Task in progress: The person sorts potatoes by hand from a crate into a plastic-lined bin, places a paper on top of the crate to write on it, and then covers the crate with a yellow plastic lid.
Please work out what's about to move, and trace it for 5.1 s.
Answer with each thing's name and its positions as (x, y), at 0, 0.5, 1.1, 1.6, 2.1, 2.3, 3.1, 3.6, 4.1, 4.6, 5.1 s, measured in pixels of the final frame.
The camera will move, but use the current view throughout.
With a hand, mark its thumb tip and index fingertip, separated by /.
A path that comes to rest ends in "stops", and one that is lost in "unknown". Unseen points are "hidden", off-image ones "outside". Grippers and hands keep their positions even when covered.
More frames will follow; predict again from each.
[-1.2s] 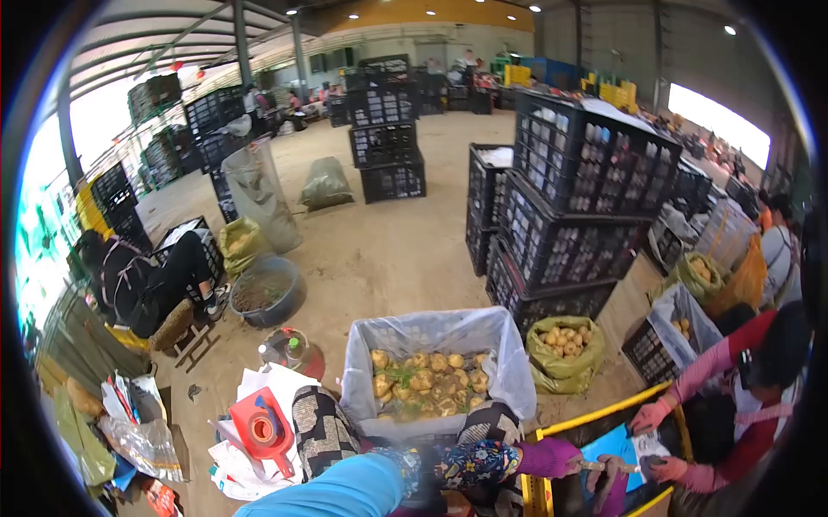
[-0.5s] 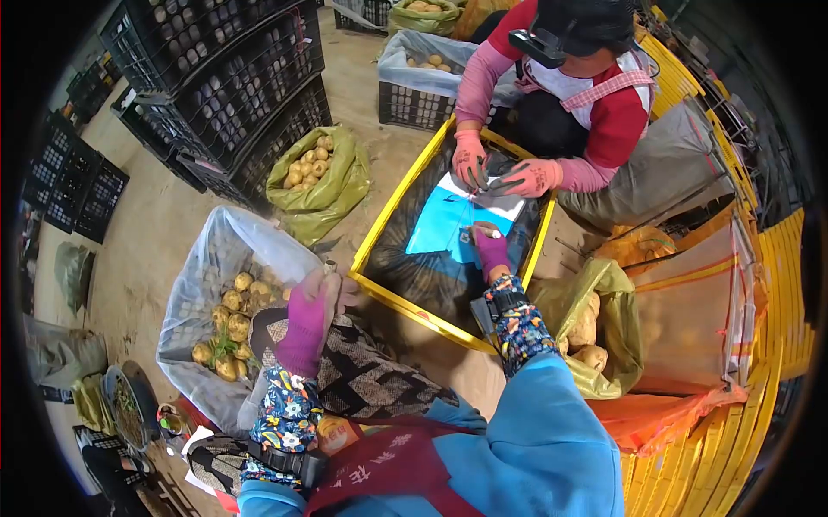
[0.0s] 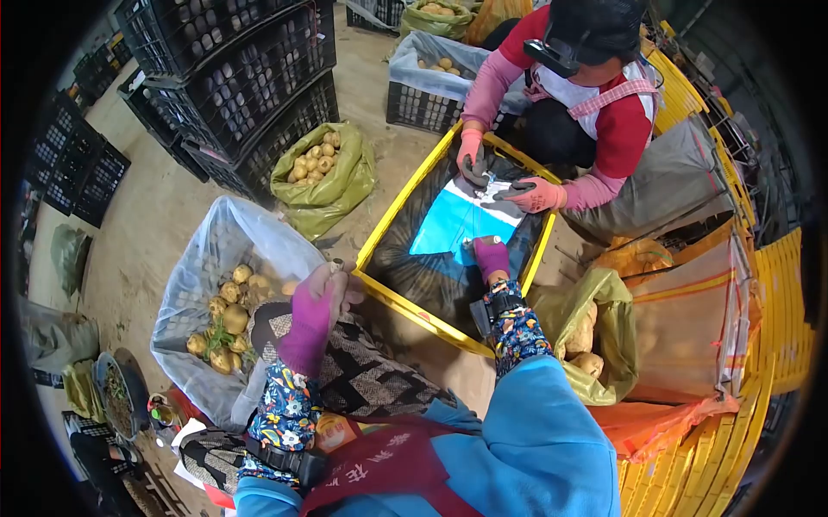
marker pen: (483, 242) (468, 223) (375, 259) (143, 387) (237, 505) hidden hidden hidden hidden hidden hidden
yellow plastic crate lid: hidden hidden hidden hidden hidden hidden hidden hidden hidden (701, 513) (699, 454)
left hand: (338, 270)/(350, 266) (351, 281)/(352, 266) (333, 294)/(330, 267) (169, 419)/(158, 407) outside (245, 504)/(245, 514) (218, 337)/(215, 327) (208, 335)/(204, 327) (204, 292)/(205, 272) (604, 474)/(617, 448) (584, 466)/(603, 444)
right hand: (475, 238)/(476, 240) (471, 216)/(461, 223) (365, 245)/(360, 256) (211, 296)/(219, 286) (316, 251)/(324, 241) (350, 264)/(354, 245) unknown

